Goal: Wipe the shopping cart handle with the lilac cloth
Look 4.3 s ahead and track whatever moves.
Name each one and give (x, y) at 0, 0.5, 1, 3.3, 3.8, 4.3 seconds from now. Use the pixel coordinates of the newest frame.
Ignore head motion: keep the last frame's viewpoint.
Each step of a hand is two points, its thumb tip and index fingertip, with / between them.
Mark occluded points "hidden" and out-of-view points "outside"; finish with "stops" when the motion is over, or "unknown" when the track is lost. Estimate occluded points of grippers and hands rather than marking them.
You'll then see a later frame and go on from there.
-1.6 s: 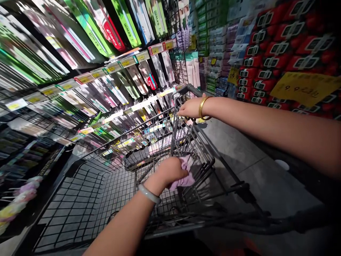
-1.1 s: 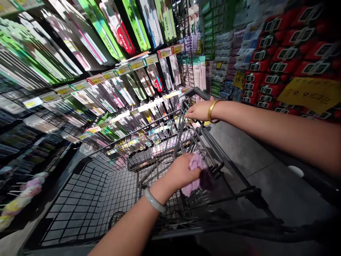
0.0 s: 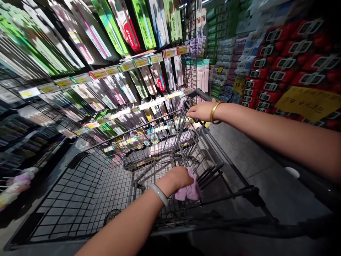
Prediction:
lilac cloth: (189, 188) (183, 172) (182, 174) (181, 152) (206, 153) (187, 138)
left hand: (191, 183)/(187, 183) (181, 165)/(180, 163) (187, 168)/(185, 167) (182, 154)/(178, 149) (197, 162)/(202, 143) (187, 143)/(180, 134)
right hand: (187, 115)/(187, 116) (186, 115)/(188, 116) (185, 115)/(188, 117) (178, 115)/(182, 115) (175, 111)/(180, 113) unknown

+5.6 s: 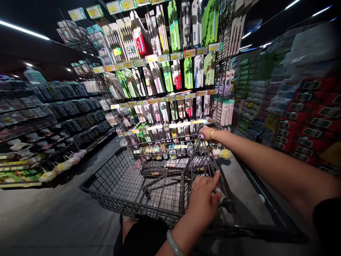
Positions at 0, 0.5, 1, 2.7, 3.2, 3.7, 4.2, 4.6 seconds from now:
lilac cloth: hidden hidden hidden hidden hidden hidden (229, 205) (208, 144)
left hand: (219, 196)/(220, 172) (208, 186)/(202, 167) (184, 179)/(184, 174) (183, 183)/(181, 180) (179, 186)/(178, 181) (180, 186)/(177, 181) (185, 187)/(181, 181) (186, 187)/(183, 181)

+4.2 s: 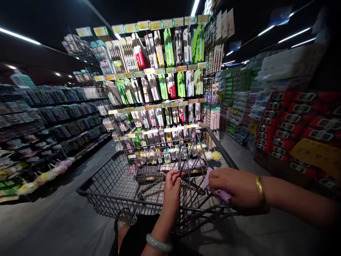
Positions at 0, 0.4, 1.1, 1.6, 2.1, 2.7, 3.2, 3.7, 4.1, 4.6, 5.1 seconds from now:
lilac cloth: (214, 184) (200, 143) (194, 133) (204, 160) (232, 176) (217, 150) (203, 129) (207, 135) (211, 141) hidden hidden
left hand: (181, 176)/(178, 173) (182, 175)/(180, 172) (182, 169)/(180, 167) (190, 176)/(189, 167) (206, 190)/(204, 169) (206, 192)/(203, 168) (205, 192)/(201, 167) (215, 203)/(206, 168) (216, 199)/(208, 169) (206, 193)/(195, 166) (151, 188)/(150, 190)
right hand: (224, 195)/(215, 195) (204, 148)/(198, 145) (201, 140)/(194, 135) (217, 169)/(207, 168) (247, 182)/(226, 171) (218, 152)/(216, 144) (203, 131)/(206, 125) unknown

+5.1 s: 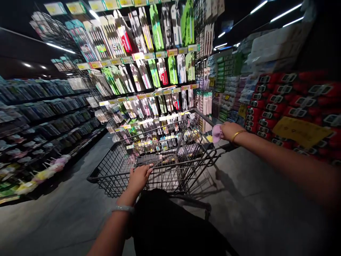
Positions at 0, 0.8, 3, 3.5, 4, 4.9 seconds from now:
lilac cloth: hidden (228, 147) (206, 185) (197, 187) (193, 189) hidden
dark wire shopping cart: (163, 162) (169, 164) (189, 161) stops
left hand: (152, 168)/(151, 171) (169, 168)/(167, 174) (177, 182)/(169, 187) stops

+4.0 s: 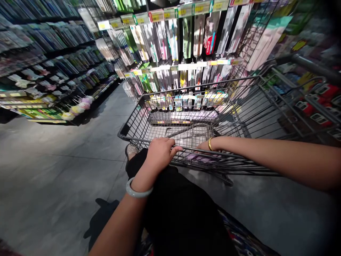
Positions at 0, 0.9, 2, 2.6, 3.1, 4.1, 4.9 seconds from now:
lilac cloth: (199, 157) hidden (186, 140) (187, 148) (190, 138) (202, 146) (201, 143)
left hand: (183, 147)/(172, 149) (184, 149)/(174, 148) (184, 149)/(174, 149) (184, 148)/(173, 149) (184, 148)/(174, 148) (178, 145)/(172, 148) (176, 141)/(171, 145)

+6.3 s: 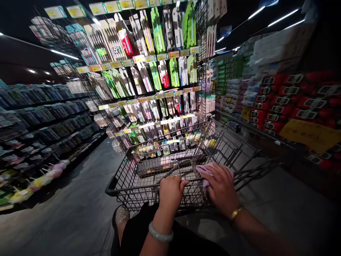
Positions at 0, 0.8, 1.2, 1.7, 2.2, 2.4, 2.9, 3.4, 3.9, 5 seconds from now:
lilac cloth: (209, 174) (192, 186) (199, 192) (201, 180) (192, 185) (219, 180) (202, 180) (200, 181) (211, 177) (204, 180)
dark wire shopping cart: (181, 169) (182, 174) (184, 177) (184, 174) (184, 174) (185, 175) (184, 174) (182, 174) (184, 174) (180, 173)
left hand: (186, 181)/(181, 186) (187, 186)/(180, 190) (188, 186)/(180, 192) (189, 186)/(181, 190) (188, 185)/(182, 191) (188, 187)/(181, 191) (193, 185)/(189, 187) (191, 186)/(186, 188) (193, 185)/(189, 176) (190, 184)/(186, 184)
right hand: (209, 183)/(201, 175) (202, 191)/(192, 185) (208, 190)/(202, 193) (200, 185)/(201, 184) (195, 189)/(191, 183) (218, 189)/(212, 181) (204, 188)/(199, 181) (200, 187)/(195, 181) (210, 184)/(205, 178) (203, 190)/(196, 190)

